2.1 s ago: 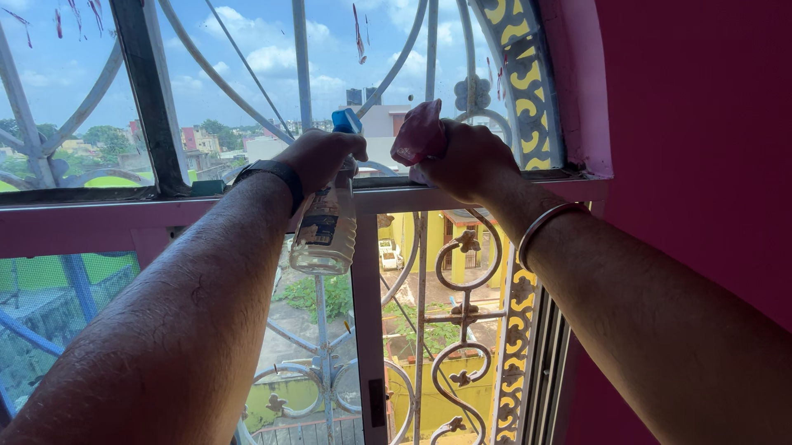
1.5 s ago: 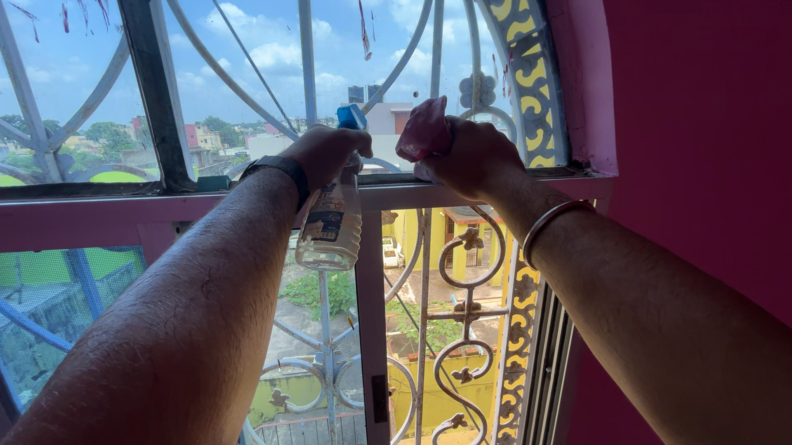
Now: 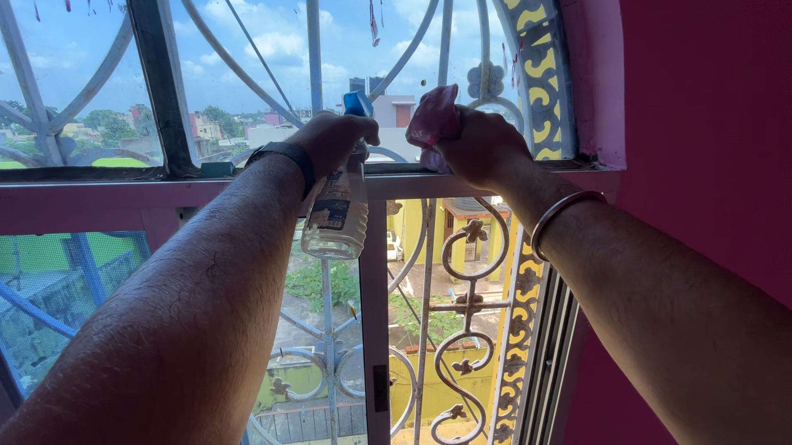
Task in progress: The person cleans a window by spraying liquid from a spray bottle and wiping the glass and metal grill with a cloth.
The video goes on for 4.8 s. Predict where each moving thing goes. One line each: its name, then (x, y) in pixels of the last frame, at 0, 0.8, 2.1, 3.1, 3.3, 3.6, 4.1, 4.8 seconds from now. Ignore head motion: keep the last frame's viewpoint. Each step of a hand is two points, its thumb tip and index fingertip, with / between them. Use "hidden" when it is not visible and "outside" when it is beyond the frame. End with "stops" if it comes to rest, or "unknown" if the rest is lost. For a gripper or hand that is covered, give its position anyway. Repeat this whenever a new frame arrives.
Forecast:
pink cloth: (433, 121) (436, 117) (435, 120) (434, 118) (451, 107) (440, 115) (440, 112) (445, 110)
right hand: (431, 139)/(445, 127) (434, 132)/(448, 122) (433, 140)/(449, 126) (435, 133)/(449, 123) (437, 121)/(450, 110) (435, 131)/(447, 120) (438, 126)/(450, 116) (439, 126)/(451, 113)

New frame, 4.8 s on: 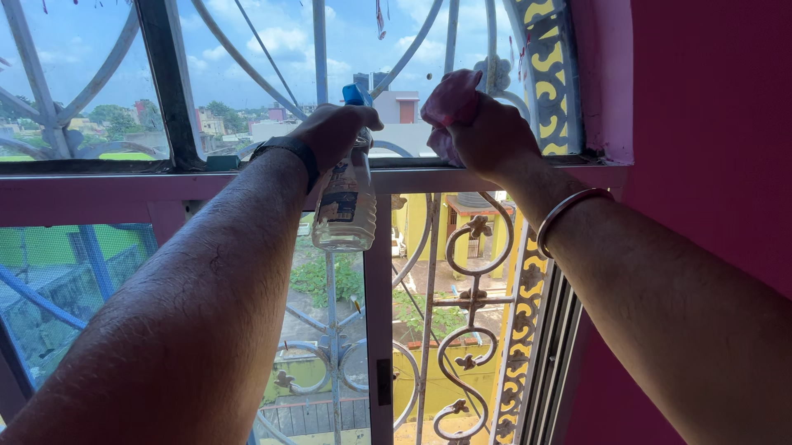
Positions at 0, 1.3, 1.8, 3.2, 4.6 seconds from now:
left hand: (378, 123)/(371, 130) (376, 128)/(386, 129) (382, 123)/(387, 132) (372, 132)/(380, 140) (362, 135)/(375, 138)

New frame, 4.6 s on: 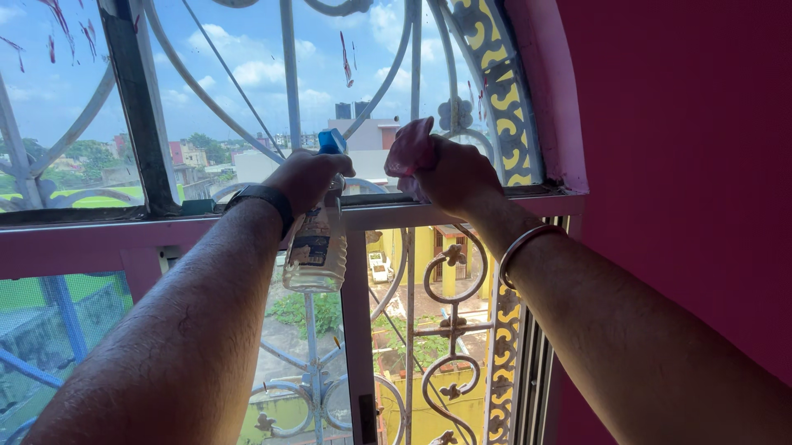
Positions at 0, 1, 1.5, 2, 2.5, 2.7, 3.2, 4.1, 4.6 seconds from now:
clear spray bottle with blue nozzle: (319, 230) (317, 231) (321, 231) (320, 231) (322, 230) (322, 230) (330, 235) (370, 385) (423, 367)
sliding glass window pane: (295, 358) (295, 358) (295, 358) (295, 358) (295, 358) (295, 358) (295, 358) (266, 352) (304, 338)
left hand: (337, 174)/(349, 176) (343, 170)/(347, 178) (347, 169)/(351, 175) (347, 171)/(349, 176) (350, 169)/(347, 175) (350, 169)/(346, 178) (348, 178)/(342, 189) (381, 359)/(377, 352) (437, 350)/(431, 342)

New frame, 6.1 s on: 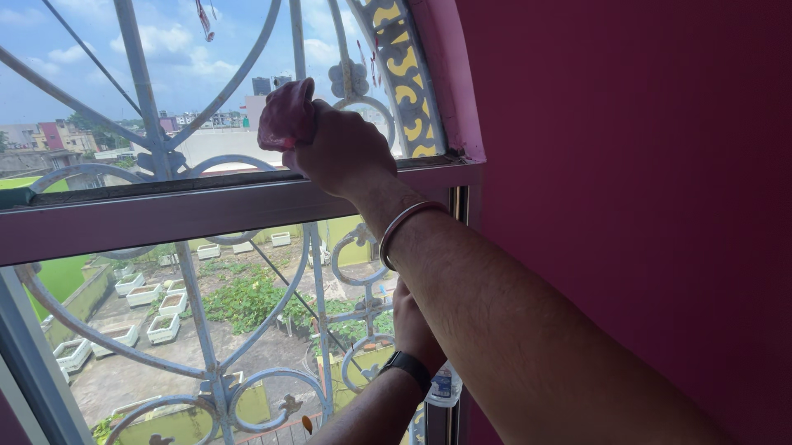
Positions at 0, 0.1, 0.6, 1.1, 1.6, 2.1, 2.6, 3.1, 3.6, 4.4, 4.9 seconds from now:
clear spray bottle with blue nozzle: (443, 381) (447, 382) (305, 367) outside outside outside (179, 421) (198, 424) (190, 366) (206, 337) (199, 382)
pink cloth: (287, 119) (291, 119) (306, 119) (331, 116) (326, 130) (349, 157) (329, 357) (233, 386) (209, 395) (196, 390) (125, 419)
sliding glass window pane: (241, 340) (241, 345) (240, 364) stops
left hand: (460, 299)/(452, 288) (464, 297)/(455, 289) (308, 308)/(316, 306) (183, 400)/(189, 393) outside outside (202, 396)/(201, 397) (214, 403)/(198, 398) (190, 403)/(199, 363) (179, 397)/(184, 330) (89, 415)/(98, 347)
right hand: (289, 159)/(308, 129) (291, 159)/(309, 128) (306, 138)/(318, 116) (321, 128)/(327, 113) (321, 137)/(314, 139) (321, 225)/(316, 224) (258, 304)/(257, 286) (204, 360)/(216, 323) (194, 403)/(218, 341) (239, 357)/(212, 341) (200, 348)/(169, 368)

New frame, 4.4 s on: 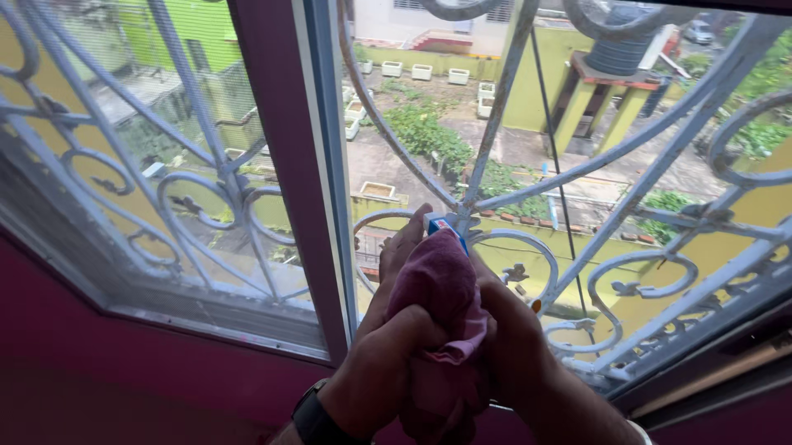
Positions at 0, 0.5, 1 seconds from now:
clear spray bottle with blue nozzle: (443, 235) (436, 298) (451, 355)
pink cloth: (438, 315) (368, 326) (309, 362)
left hand: (427, 325)/(427, 222) (338, 312)/(348, 220) (264, 317)/(264, 299)
right hand: (482, 283)/(445, 240) (448, 260)/(404, 262) (443, 269)/(406, 281)

